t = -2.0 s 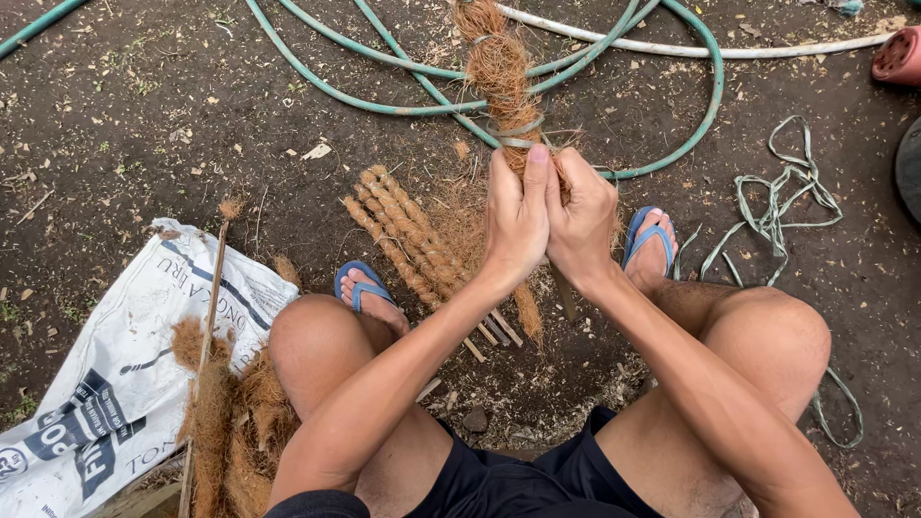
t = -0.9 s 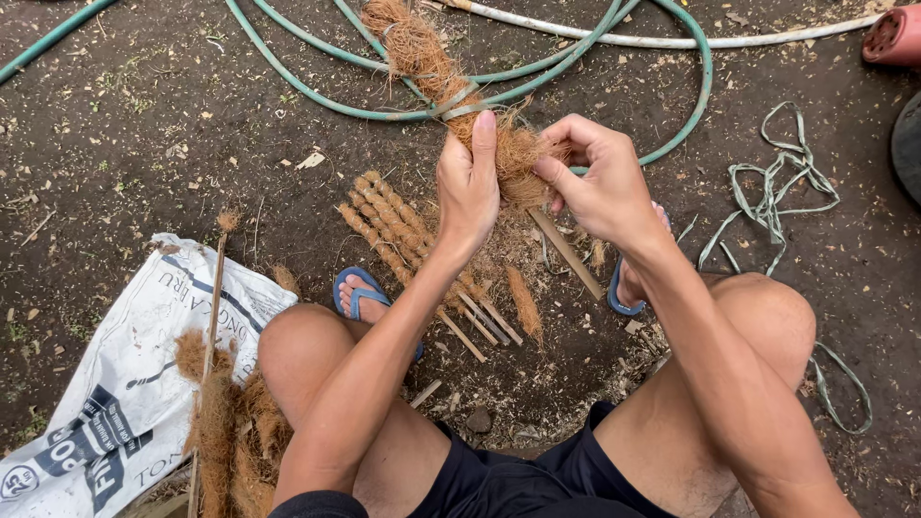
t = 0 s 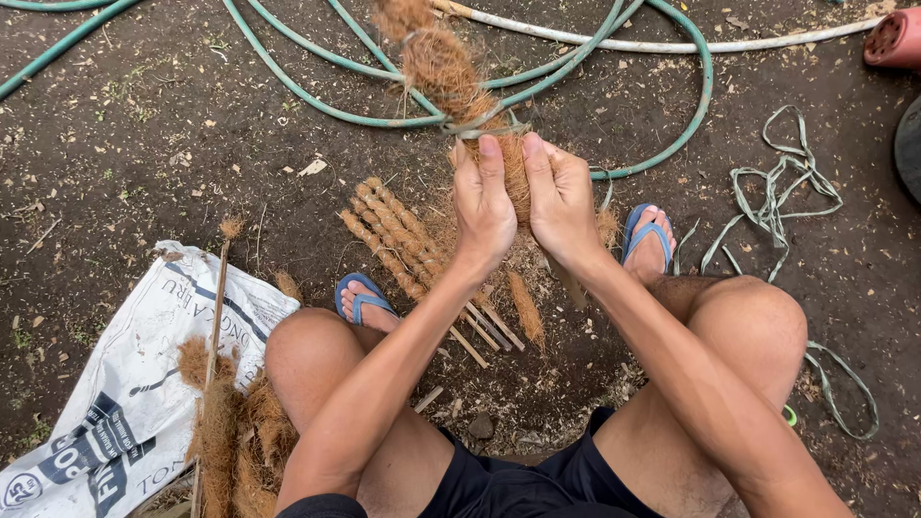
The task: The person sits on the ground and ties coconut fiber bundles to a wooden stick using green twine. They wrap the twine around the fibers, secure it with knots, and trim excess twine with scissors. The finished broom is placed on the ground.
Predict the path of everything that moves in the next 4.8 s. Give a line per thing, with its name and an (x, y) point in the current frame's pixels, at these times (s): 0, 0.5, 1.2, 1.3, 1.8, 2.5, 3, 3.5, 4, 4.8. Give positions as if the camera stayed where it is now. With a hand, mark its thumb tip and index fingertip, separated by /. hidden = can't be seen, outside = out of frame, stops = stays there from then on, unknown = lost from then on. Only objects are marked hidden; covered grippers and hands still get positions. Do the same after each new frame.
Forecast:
wooden stick wrapped in coconut fiber: (468, 104) (508, 97) (488, 103) (484, 105) (503, 108) (510, 105) (530, 126) (542, 202) (545, 178) (507, 107)
green twine strand: (481, 127) (526, 119) (542, 126) (536, 134) (504, 124) (536, 107) (580, 128) (690, 125) (597, 116) (529, 168)
left hand: (488, 140)/(513, 165) (506, 136)/(499, 115) (480, 143)/(524, 154) (487, 140)/(512, 150) (496, 152)/(514, 137) (521, 143)/(512, 196) (530, 169)/(509, 181) (516, 229)/(483, 229) (502, 192)/(490, 200) (514, 151)/(480, 163)
right hand: (530, 141)/(516, 176) (550, 135)/(515, 147) (546, 136)/(506, 137) (535, 134)/(505, 131) (534, 133)/(524, 155) (559, 130)/(556, 86) (598, 108)/(598, 136) outside/(880, 74) (634, 117)/(617, 89) (530, 200)/(524, 202)

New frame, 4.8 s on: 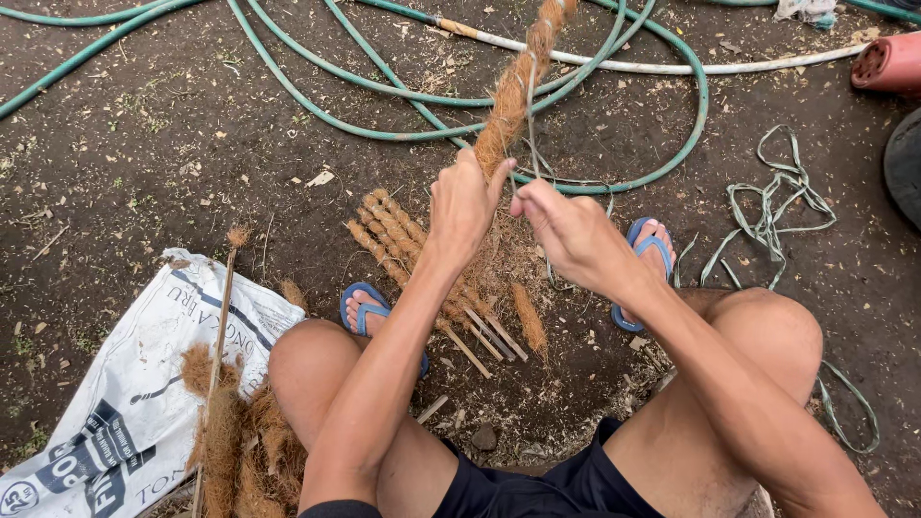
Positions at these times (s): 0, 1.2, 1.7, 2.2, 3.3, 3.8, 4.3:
wooden stick wrapped in coconut fiber: (505, 118) (525, 131) (657, 286) (586, 201) (500, 124) (462, 107) (679, 171)
green twine strand: (527, 176) (537, 170) (557, 234) (618, 211) (546, 196) (526, 209) (555, 238)
left hand: (512, 161)/(478, 172) (444, 129)/(515, 205) (593, 267)/(586, 274) (529, 211)/(512, 247) (528, 201)/(496, 152) (410, 114)/(473, 160) (548, 197)/(551, 223)
right hand: (527, 207)/(521, 209) (550, 177)/(550, 196) (554, 213)/(572, 236) (633, 211)/(630, 210) (579, 217)/(555, 231) (552, 236)/(535, 242) (555, 198)/(548, 201)

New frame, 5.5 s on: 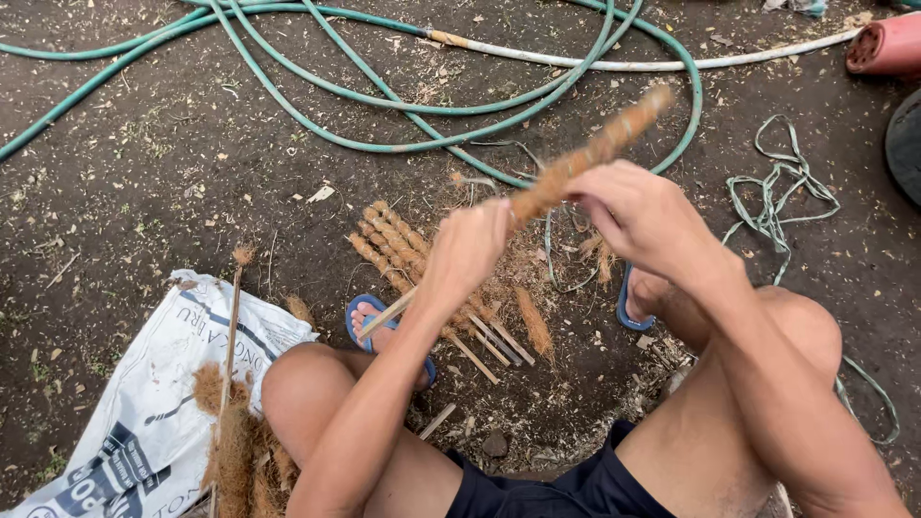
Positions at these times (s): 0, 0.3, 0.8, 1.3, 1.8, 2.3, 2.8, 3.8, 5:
wooden stick wrapped in coconut fiber: (544, 190) (567, 237) (539, 163) (548, 127) (477, 113) (424, 104) (394, 102) (408, 103) (331, 139)
green twine strand: (548, 230) (535, 228) (560, 206) (554, 173) (541, 186) (512, 201) (513, 191) (526, 172) (465, 201)
left hand: (502, 202)/(497, 227) (541, 231)/(526, 251) (514, 194)/(505, 216) (504, 186)/(502, 158) (487, 159)/(458, 117) (423, 135)/(428, 112) (401, 114)/(441, 132) (411, 129)/(459, 141) (423, 122)/(414, 171)
right hand: (594, 203)/(574, 188) (556, 227)/(539, 220) (525, 251)/(526, 256) (581, 187)/(543, 191) (569, 207)/(539, 214) (548, 220)/(529, 227) (540, 204)/(529, 222) (565, 176)/(552, 196) (491, 228)/(488, 224)

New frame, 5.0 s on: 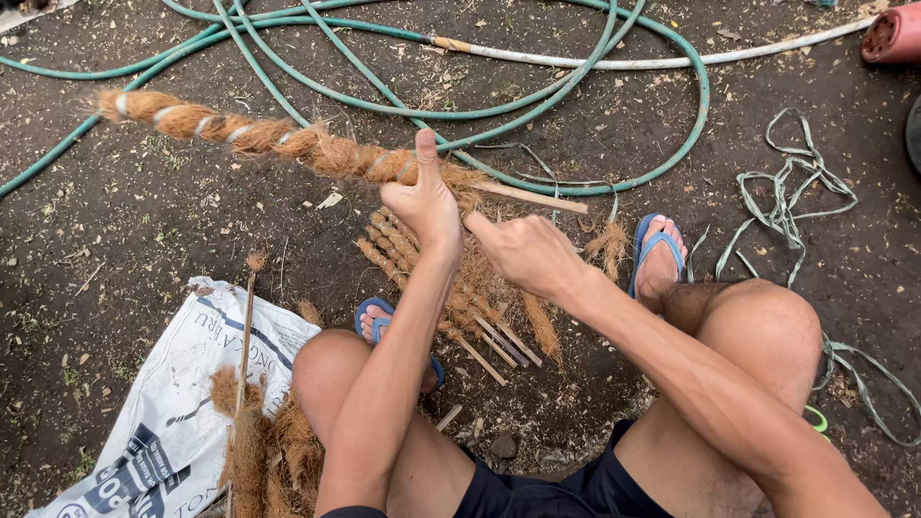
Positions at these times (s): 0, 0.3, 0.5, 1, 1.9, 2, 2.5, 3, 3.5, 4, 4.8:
wooden stick wrapped in coconut fiber: (338, 155) (379, 125) (426, 121) (427, 120) (410, 173) (422, 186) (434, 194) (452, 206) (472, 240) (428, 222) (408, 221)
green twine strand: (466, 210) (485, 207) (516, 195) (534, 183) (540, 203) (558, 226) (565, 213) (563, 244) (558, 186) (551, 240) (544, 222)
left hand: (424, 136)/(418, 183) (456, 150)/(446, 156) (493, 152)/(481, 171) (503, 157)/(501, 163) (550, 246)/(512, 207) (551, 253)/(514, 224) (563, 254)/(528, 225) (542, 214)/(520, 196) (574, 242)/(562, 210) (520, 193)/(501, 176) (537, 217)/(506, 179)
right hand: (492, 235)/(489, 232) (504, 216)/(497, 216) (544, 190)/(532, 201) (555, 169)/(546, 192) (557, 182)/(549, 200) (572, 199)/(568, 222) (590, 187)/(581, 207) (542, 201)/(537, 211) (564, 157)/(553, 169) (550, 186)/(540, 187) (537, 200)/(539, 192)

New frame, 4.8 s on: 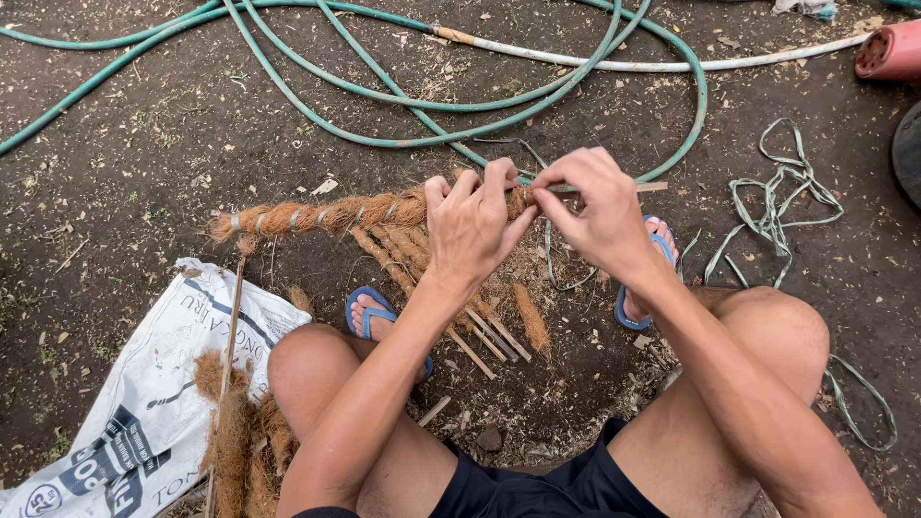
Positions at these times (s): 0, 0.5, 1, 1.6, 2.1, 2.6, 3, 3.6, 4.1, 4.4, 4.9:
wooden stick wrapped in coconut fiber: (406, 209) (416, 194) (420, 197) (420, 197) (420, 195) (421, 202) (415, 203) (418, 206) (415, 202) (416, 196) (403, 200)
green twine strand: (544, 216) (552, 227) (554, 230) (550, 233) (544, 241) (537, 242) (540, 243) (543, 244) (543, 249) (544, 247) (548, 239)
left hand: (536, 210)/(508, 170) (552, 245)/(528, 197) (556, 264)/(535, 214) (554, 265)/(529, 208) (553, 275)/(527, 206) (546, 274)/(521, 221) (548, 271)/(522, 227) (552, 279)/(521, 238) (555, 284)/(528, 240) (550, 284)/(529, 241) (545, 283)/(529, 238)
right hand: (539, 193)/(541, 185) (557, 218)/(552, 211) (561, 236)/(560, 223) (557, 240)/(545, 216) (555, 250)/(542, 232) (544, 242)/(544, 233) (547, 241)/(544, 232) (548, 250)/(554, 239) (552, 253)/(554, 246) (551, 254)/(555, 246) (555, 250)/(560, 240)

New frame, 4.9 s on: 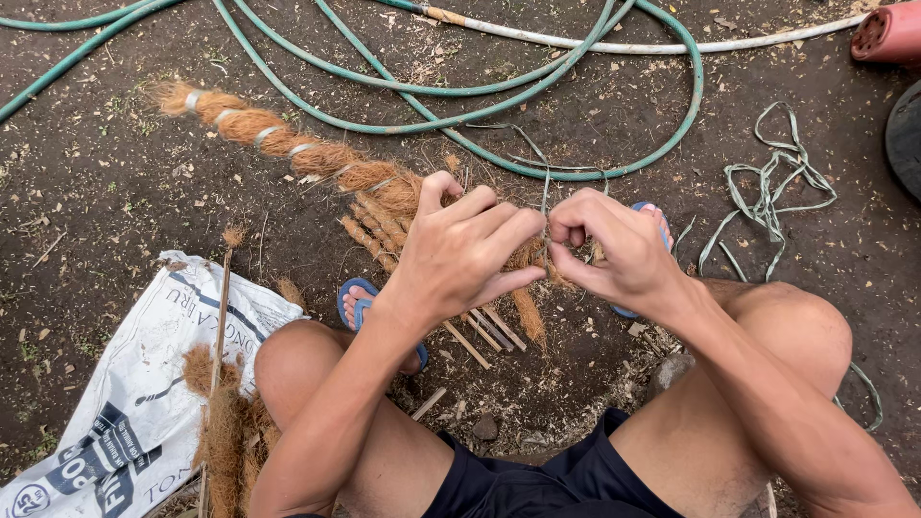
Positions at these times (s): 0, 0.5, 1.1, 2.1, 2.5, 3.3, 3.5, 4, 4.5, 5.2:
wooden stick wrapped in coconut fiber: (393, 189) (385, 189) (386, 190) (387, 193) (388, 193) (384, 194) (385, 194) (403, 211) (408, 203) (501, 228)
green twine strand: (547, 230) (550, 241) (546, 241) (545, 245) (546, 248) (545, 255) (549, 245) (556, 247) (585, 264) (540, 154)
left hand: (543, 276)/(528, 230) (543, 283)/(532, 243) (542, 285)/(536, 240) (546, 281)/(528, 242) (546, 284)/(530, 244) (548, 283)/(535, 246) (543, 282)/(526, 244) (551, 292)/(537, 258) (552, 276)/(553, 257) (483, 169)/(507, 157)
right hand: (554, 241)/(559, 231) (557, 247)/(560, 237) (555, 251)/(555, 248) (548, 250)/(557, 238) (556, 257)/(559, 244) (555, 257)/(554, 245) (562, 244)/(560, 228) (566, 234)/(564, 220) (606, 247)/(596, 258) (558, 163)/(558, 171)

